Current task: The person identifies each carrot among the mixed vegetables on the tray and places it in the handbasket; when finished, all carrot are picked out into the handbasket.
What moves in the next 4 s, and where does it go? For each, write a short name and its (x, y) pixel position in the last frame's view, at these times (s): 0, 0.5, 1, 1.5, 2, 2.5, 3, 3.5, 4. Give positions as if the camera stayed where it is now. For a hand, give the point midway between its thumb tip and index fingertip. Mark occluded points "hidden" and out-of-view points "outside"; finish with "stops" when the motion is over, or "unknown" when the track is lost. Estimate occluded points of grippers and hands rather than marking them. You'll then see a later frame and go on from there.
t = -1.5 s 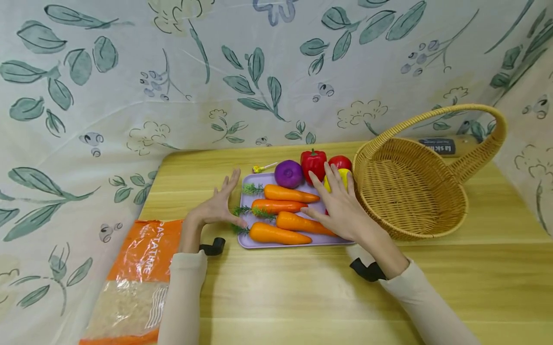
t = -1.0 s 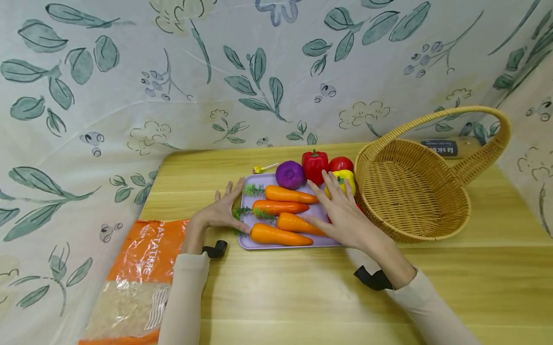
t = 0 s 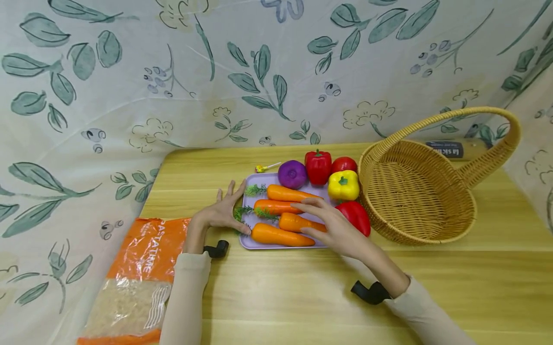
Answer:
orange carrot with green top: (302, 224) (301, 223) (301, 223) (301, 224) (304, 218) (307, 217) (311, 218) (344, 217) (397, 220)
right hand: (301, 220) (298, 221) (298, 222) (297, 222) (302, 216) (305, 215) (309, 212) (340, 207) (394, 205)

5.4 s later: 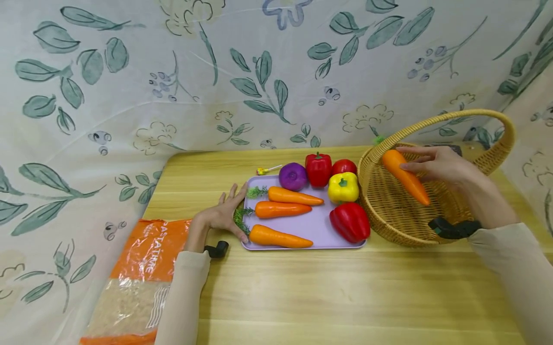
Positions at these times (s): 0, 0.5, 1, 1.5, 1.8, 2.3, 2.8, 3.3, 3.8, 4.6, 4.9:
orange carrot with green top: (406, 176) (388, 190) (380, 199) (377, 199) (375, 199) stops
right hand: (405, 156) (385, 172) (382, 177) (377, 178) (377, 178) (379, 177) (380, 177) (384, 169) (399, 187) (311, 222) (282, 228)

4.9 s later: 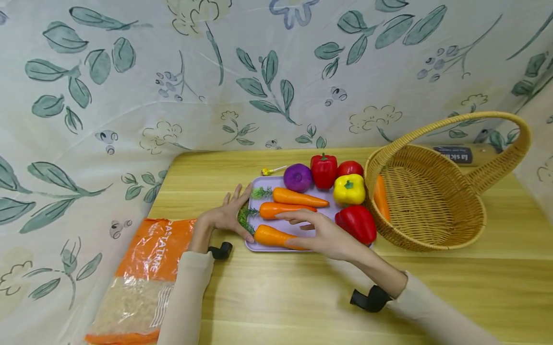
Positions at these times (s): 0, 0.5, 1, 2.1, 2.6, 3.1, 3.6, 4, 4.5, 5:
orange carrot with green top: (283, 239) (281, 238) (280, 238) (301, 241) (298, 238) (294, 236) (295, 235) (295, 234) (297, 231) (296, 229)
right hand: (286, 230) (273, 235) (273, 235) (296, 237) (295, 233) (290, 230) (288, 226) (288, 221) (290, 218) (290, 215)

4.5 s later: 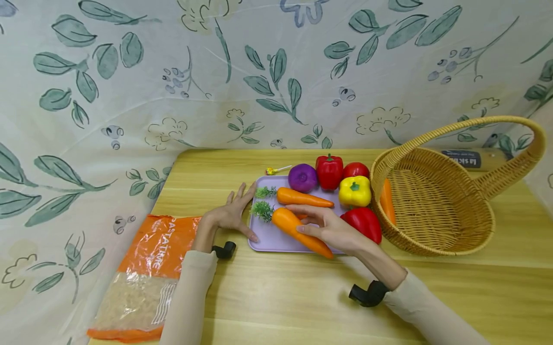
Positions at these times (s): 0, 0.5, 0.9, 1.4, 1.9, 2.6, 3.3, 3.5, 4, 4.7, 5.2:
orange carrot with green top: (301, 232) (300, 230) (299, 229) (299, 221) (313, 211) (341, 214) (406, 238) (424, 246) (462, 211) (413, 203) (406, 208)
right hand: (295, 219) (295, 216) (296, 214) (294, 202) (310, 191) (339, 191) (409, 215) (427, 221) (464, 184) (414, 184) (410, 189)

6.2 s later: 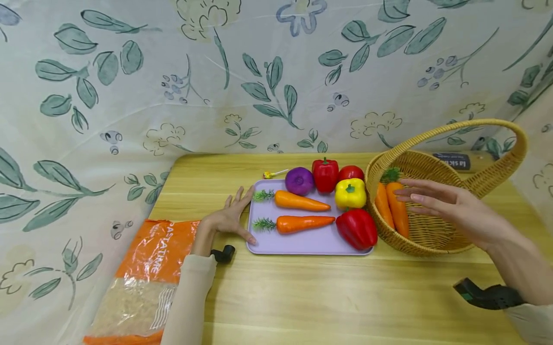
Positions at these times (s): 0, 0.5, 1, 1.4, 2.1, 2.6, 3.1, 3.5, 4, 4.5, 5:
dark orange carrot with green top: (304, 223) (304, 223) (304, 223) (296, 223) (296, 224) (297, 227) (306, 226) (328, 228) (392, 231) (468, 210) (424, 180)
right hand: (413, 190) (325, 210) (287, 217) (287, 222) (287, 225) (286, 225) (289, 219) (313, 212) (382, 211) (451, 181) (422, 156)

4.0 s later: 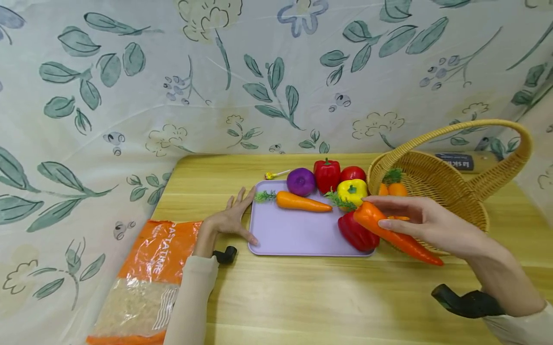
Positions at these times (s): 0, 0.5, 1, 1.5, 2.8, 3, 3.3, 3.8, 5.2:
dark orange carrot with green top: (394, 232) (472, 211) (427, 181) (419, 199) (419, 209) stops
right hand: (384, 211) (455, 181) (424, 156) (419, 177) (421, 187) (421, 184) (426, 175) (428, 186) (302, 207)

